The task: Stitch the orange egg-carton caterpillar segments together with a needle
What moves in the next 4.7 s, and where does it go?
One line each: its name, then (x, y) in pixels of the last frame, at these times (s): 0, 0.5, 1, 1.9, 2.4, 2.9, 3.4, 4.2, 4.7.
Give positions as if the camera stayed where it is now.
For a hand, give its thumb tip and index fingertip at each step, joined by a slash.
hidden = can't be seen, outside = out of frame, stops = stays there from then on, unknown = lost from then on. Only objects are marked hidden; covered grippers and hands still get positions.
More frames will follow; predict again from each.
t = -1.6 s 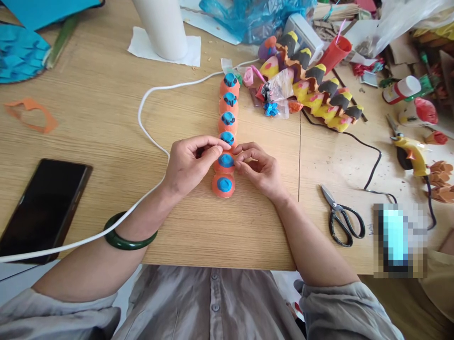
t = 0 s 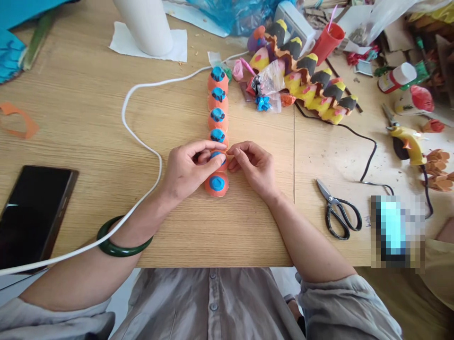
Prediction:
small black clay piece: hidden hidden hidden (217, 160) (231, 157) stops
left hand: (222, 157)/(227, 150) (219, 154)/(223, 144) (219, 158)/(224, 143) (228, 167)/(226, 111) (231, 164)/(230, 127) (229, 152)/(231, 150) (229, 152)/(230, 151) (229, 153)/(228, 154) (228, 152)/(227, 154)
right hand: (230, 147)/(230, 156) (232, 147)/(228, 154) (232, 148)/(228, 153) (233, 165)/(220, 155) (232, 161)/(228, 156) stops

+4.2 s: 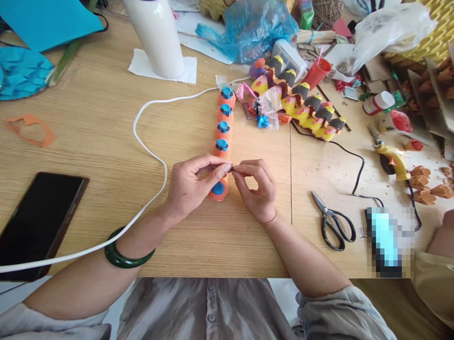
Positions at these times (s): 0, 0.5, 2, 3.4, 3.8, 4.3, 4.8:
small black clay piece: (232, 168) (232, 169) (208, 151) hidden hidden hidden hidden
thin black clay strip: hidden hidden hidden (243, 167) (241, 167) (236, 171) (234, 165)
left hand: (233, 166)/(232, 167) (232, 166)/(231, 167) (206, 140)/(212, 153) (211, 154)/(216, 154) (217, 156)/(223, 154) (237, 173)/(238, 174) (220, 154)/(229, 163)
right hand: (233, 172)/(232, 170) (234, 172)/(232, 169) (243, 159)/(240, 170) (242, 157)/(243, 171) (241, 157)/(242, 176) (236, 163)/(239, 184) (237, 161)/(236, 172)

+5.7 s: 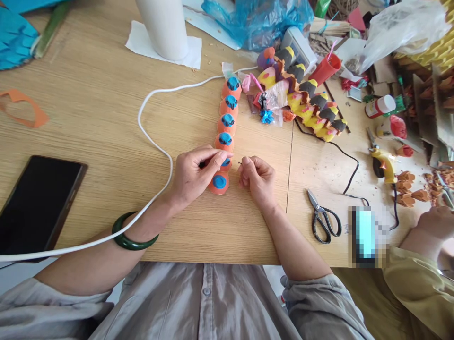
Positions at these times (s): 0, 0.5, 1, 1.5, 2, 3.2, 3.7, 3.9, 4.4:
left hand: (227, 153)/(232, 159) (237, 164)/(239, 161) (233, 159)/(234, 163) (232, 156)/(236, 160) (234, 160)/(233, 165) (237, 166)/(236, 167) (234, 164)/(236, 163) (230, 156)/(234, 159) (234, 160)/(236, 159)

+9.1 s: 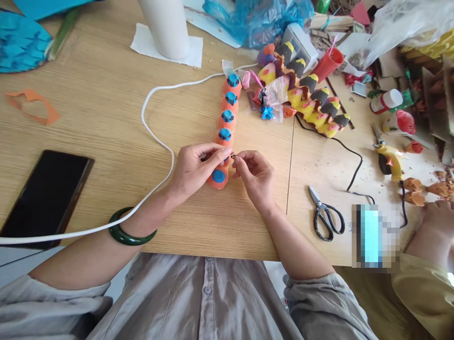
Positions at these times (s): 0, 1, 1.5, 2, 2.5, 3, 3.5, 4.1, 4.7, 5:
orange egg-carton caterpillar with blue dots: (226, 130) (226, 130) (226, 130) (226, 130) (226, 130) (226, 130) (226, 130) (226, 130) (226, 130) (221, 118)
small black clay piece: hidden hidden hidden hidden hidden hidden hidden (212, 147) (236, 159) (241, 157)
thin black clay strip: (233, 156) (221, 158) (221, 159) (221, 159) hidden hidden hidden hidden hidden hidden
left hand: (233, 150)/(232, 159) (217, 156)/(216, 158) (216, 155)/(216, 158) (215, 153)/(216, 150) (220, 154)/(218, 147) (217, 152)/(219, 148) (222, 160)/(221, 147) (195, 98)/(230, 119) (232, 146)/(242, 142) (239, 159)/(245, 150)
right hand: (233, 155)/(235, 161) (233, 154)/(233, 161) (233, 153)/(233, 161) (233, 153)/(232, 161) (239, 151)/(232, 159) (239, 150)/(232, 160) (244, 149)/(240, 150) (249, 156)/(244, 149) (237, 164)/(233, 158) (244, 160)/(242, 157)

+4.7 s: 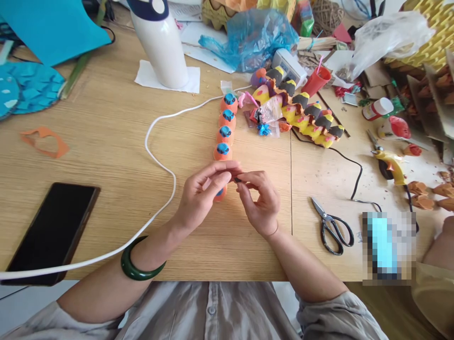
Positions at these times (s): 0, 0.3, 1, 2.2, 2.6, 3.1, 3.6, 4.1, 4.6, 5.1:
small black clay piece: (236, 180) (241, 179) (242, 172) (237, 179) (236, 178) (236, 177) (236, 177) (235, 177) hidden hidden
left hand: (232, 171)/(241, 165) (240, 182)/(245, 173) (219, 169)/(198, 191) (237, 186)/(241, 174) (233, 179)/(238, 177) (233, 178)/(240, 174) (232, 179)/(241, 176) (232, 178)/(240, 175) (219, 160)/(217, 168) (214, 163)/(215, 163)
right hand: (238, 185)/(234, 180) (244, 181)/(242, 178) (246, 170)/(243, 175) (240, 175)/(239, 182) (236, 180)/(236, 181) (243, 173)/(237, 182) (240, 174)/(238, 176) (237, 176)/(237, 181) (244, 170)/(241, 181) (242, 170)/(242, 183)

